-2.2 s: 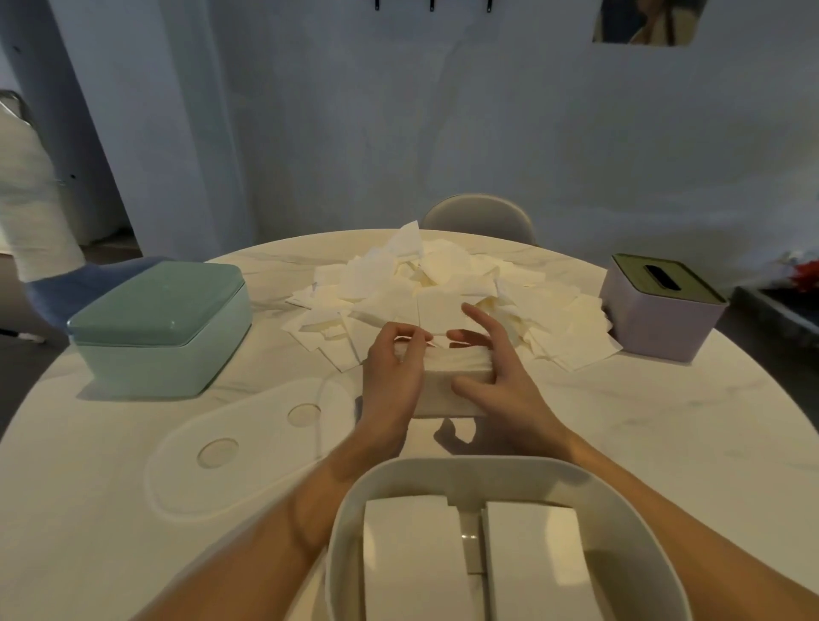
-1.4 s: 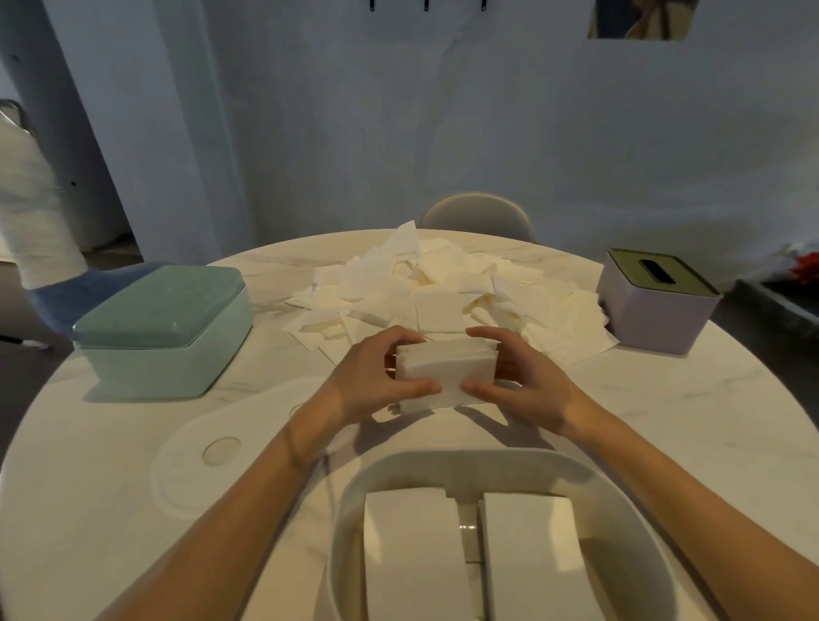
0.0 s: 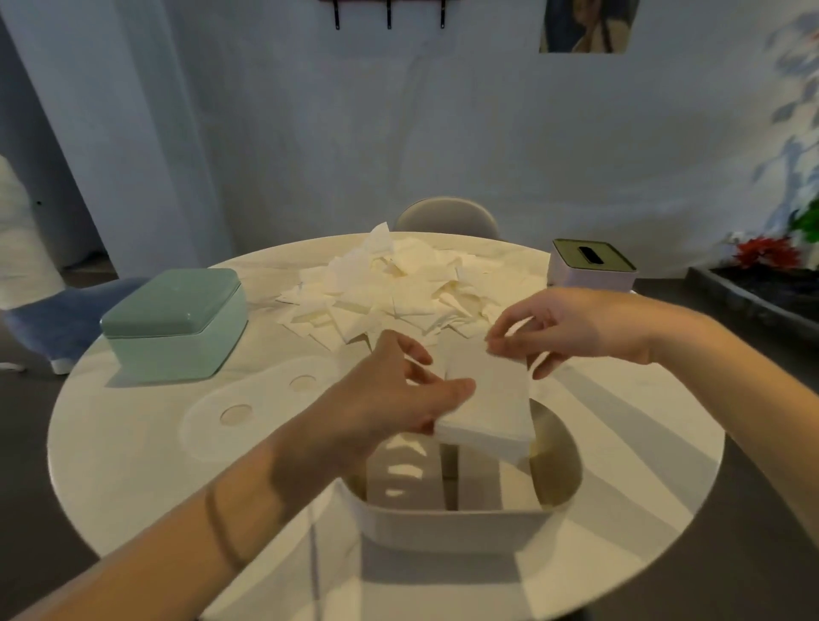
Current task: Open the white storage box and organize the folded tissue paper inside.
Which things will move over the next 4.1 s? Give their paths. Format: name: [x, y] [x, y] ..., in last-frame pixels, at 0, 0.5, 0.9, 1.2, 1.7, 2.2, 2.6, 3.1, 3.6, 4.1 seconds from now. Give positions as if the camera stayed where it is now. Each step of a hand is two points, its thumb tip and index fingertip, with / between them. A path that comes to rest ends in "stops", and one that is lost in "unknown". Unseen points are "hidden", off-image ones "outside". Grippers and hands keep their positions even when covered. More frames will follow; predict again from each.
stack of folded white tissues: [488, 399] [505, 458] [504, 458] [506, 448] stops
bunch of folded white tissues: hidden hidden hidden [490, 307] [470, 296] [457, 272] [431, 320] [430, 302] [415, 305] [407, 316]
left hand: [478, 380]/[438, 353] [488, 467]/[465, 424] [486, 468]/[462, 423] [455, 334]/[438, 335] [427, 312]/[427, 321] [404, 293]/[407, 307] [412, 303]/[407, 293] [393, 308]/[388, 302] [370, 292]/[378, 292] [377, 303]/[406, 297]
right hand: [490, 341]/[484, 346] [490, 417]/[502, 387] [486, 421]/[500, 395] [465, 314]/[483, 312] [462, 290]/[450, 256] [462, 258]/[460, 249] [429, 317]/[426, 313] [446, 293]/[448, 282] [430, 295]/[421, 282] [414, 309]/[405, 307]

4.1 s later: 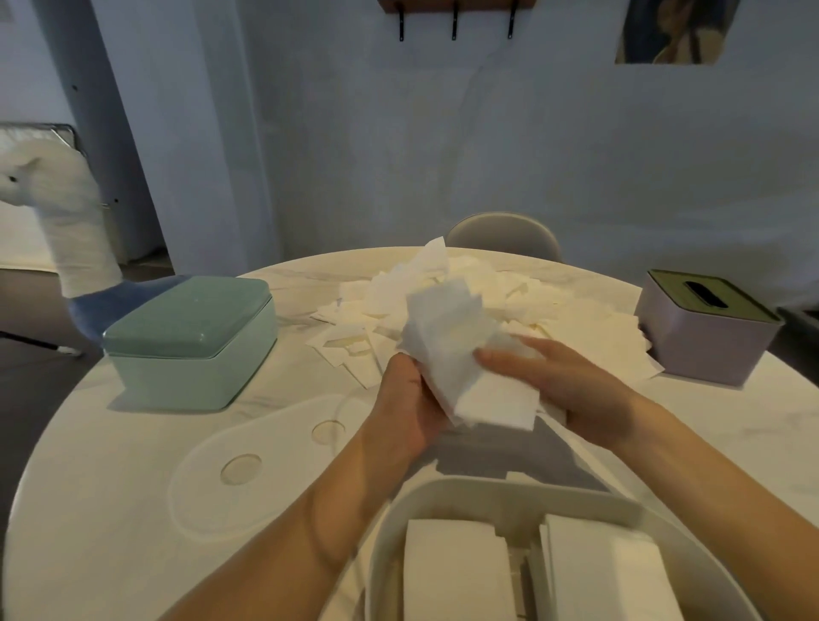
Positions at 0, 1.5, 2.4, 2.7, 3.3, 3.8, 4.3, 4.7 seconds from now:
bunch of folded white tissues: [467, 359] [486, 401] [482, 390] [482, 389] [488, 382] [494, 408] [494, 415] [486, 406]
left hand: [429, 336]/[466, 332] [458, 351]/[481, 357] [437, 325]/[465, 340] [453, 354]/[452, 348] [413, 364]/[425, 355] [466, 343]/[482, 364] [475, 334]/[506, 369] [492, 365]/[499, 380]
right hand: [480, 354]/[465, 346] [475, 368]/[489, 346] [496, 351]/[498, 336] [501, 360]/[521, 347] [515, 336]/[506, 322] [520, 365]/[495, 345] [496, 369]/[480, 358] [497, 356]/[500, 343]

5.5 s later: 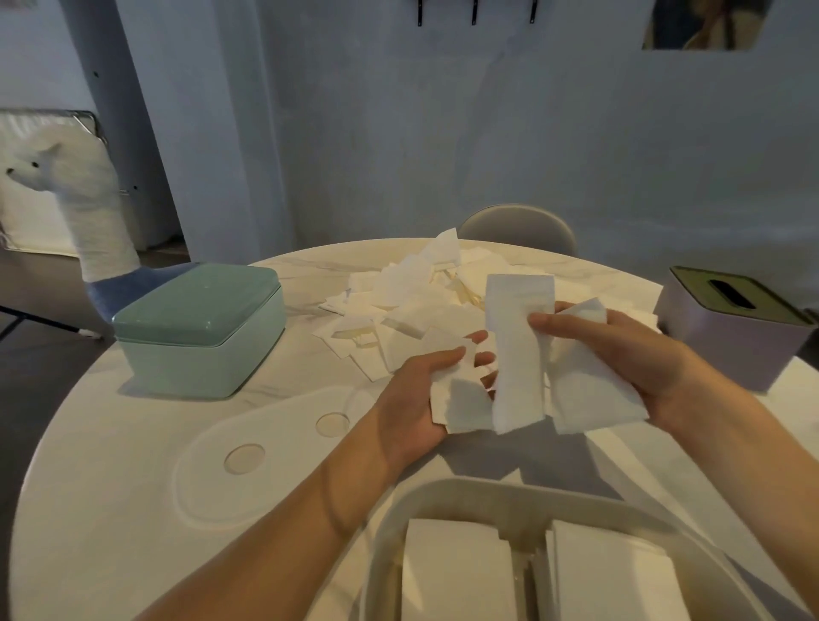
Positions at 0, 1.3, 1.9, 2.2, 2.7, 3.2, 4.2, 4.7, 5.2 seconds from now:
bunch of folded white tissues: [512, 371] [500, 380] [498, 398] [504, 396] [503, 402] [495, 388] [454, 385] [491, 406] [500, 380]
left hand: [473, 351]/[488, 340] [513, 363]/[538, 398] [479, 325]/[521, 345] [521, 391]/[536, 399] [462, 319]/[517, 344] [484, 343]/[481, 317] [458, 349]/[467, 326] [477, 320]/[522, 354] [508, 392]/[494, 362]
right hand: [535, 326]/[518, 319] [582, 275]/[576, 282] [514, 332]/[517, 347] [545, 304]/[544, 319] [496, 348]/[502, 362] [521, 366]/[518, 350] [549, 316]/[547, 328] [487, 356]/[490, 348] [513, 362]/[506, 347]

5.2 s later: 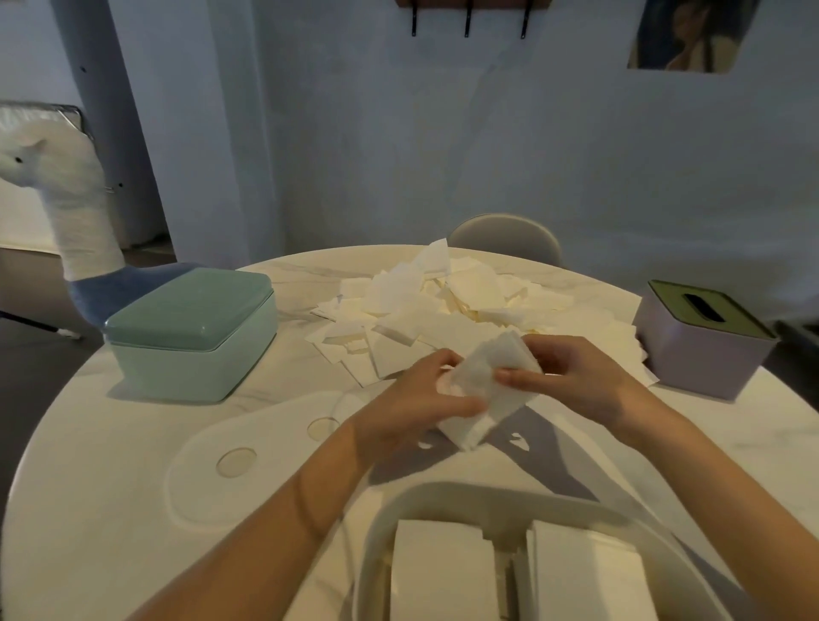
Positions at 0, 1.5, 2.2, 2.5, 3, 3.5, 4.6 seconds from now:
bunch of folded white tissues: [486, 388] [474, 391] [484, 414] [489, 416] [508, 363] [476, 448] [468, 576]
left hand: [494, 399]/[481, 370] [470, 387]/[461, 367] [479, 352]/[514, 385] [511, 375]/[514, 373] [518, 345]/[507, 329] [487, 414]/[445, 395] outside/[470, 521]
right hand: [500, 371]/[493, 356] [500, 397]/[505, 365] [508, 367]/[513, 361] [509, 366]/[516, 350] [545, 338]/[516, 344] [491, 483]/[466, 462] [486, 612]/[498, 545]

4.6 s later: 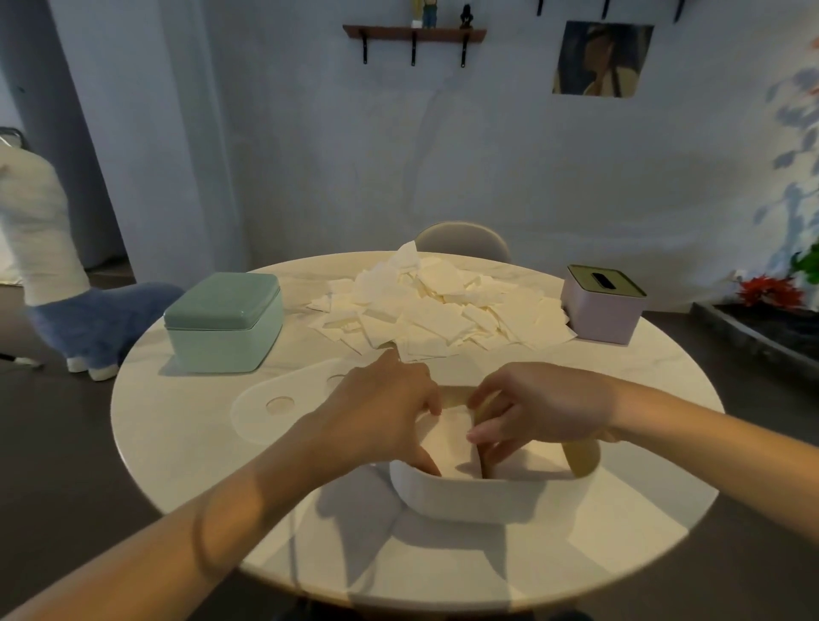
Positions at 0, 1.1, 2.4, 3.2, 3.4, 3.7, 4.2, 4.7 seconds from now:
handful of loose white tissues: [416, 343] [407, 329] [445, 340] [487, 277] [474, 313] [460, 312] [449, 321] [434, 326]
left hand: [455, 468]/[450, 405] [373, 307]/[371, 305] [437, 319]/[439, 318] [414, 269]/[430, 295] [422, 277]/[451, 297] [449, 295]/[440, 286] [447, 322]/[430, 307] [434, 308]/[439, 296]
right hand: [462, 434]/[467, 416] [419, 337]/[412, 330] [458, 340]/[451, 327] [517, 261]/[508, 253] [491, 281]/[476, 275] [481, 294]/[475, 290] [484, 299]/[474, 297] [501, 294]/[487, 300]

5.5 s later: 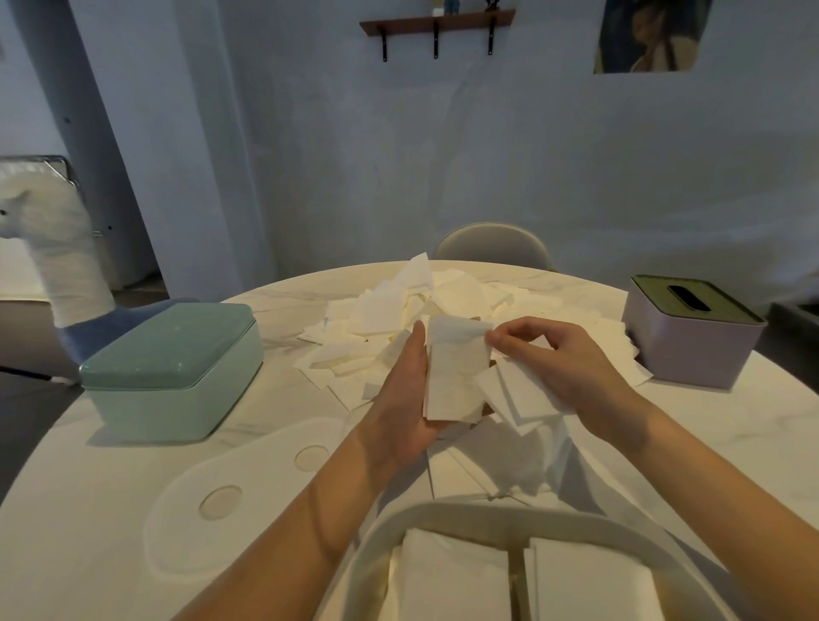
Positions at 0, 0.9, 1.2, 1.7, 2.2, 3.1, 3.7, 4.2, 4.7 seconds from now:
handful of loose white tissues: [467, 374] [464, 367] [468, 369] [470, 375] [465, 365] [475, 376] [476, 405] [411, 371] [393, 366]
few flat white tissues: [486, 471] [486, 471] [486, 471] [486, 471] [486, 471] [486, 471] [486, 471] [486, 471] [462, 458]
left hand: [421, 321]/[468, 325] [454, 328]/[455, 321] [435, 334]/[472, 346] [444, 329]/[489, 344] [440, 340]/[475, 347] [445, 332]/[496, 356] [498, 385]/[514, 390] [420, 360]/[444, 351] [402, 359]/[423, 353]
right hand: [491, 326]/[493, 337] [497, 354]/[486, 346] [502, 345]/[484, 341] [492, 347]/[500, 332] [520, 309]/[504, 312] [512, 328]/[499, 329] [493, 329]/[469, 327] [497, 441]/[468, 392] [470, 476]/[433, 425]

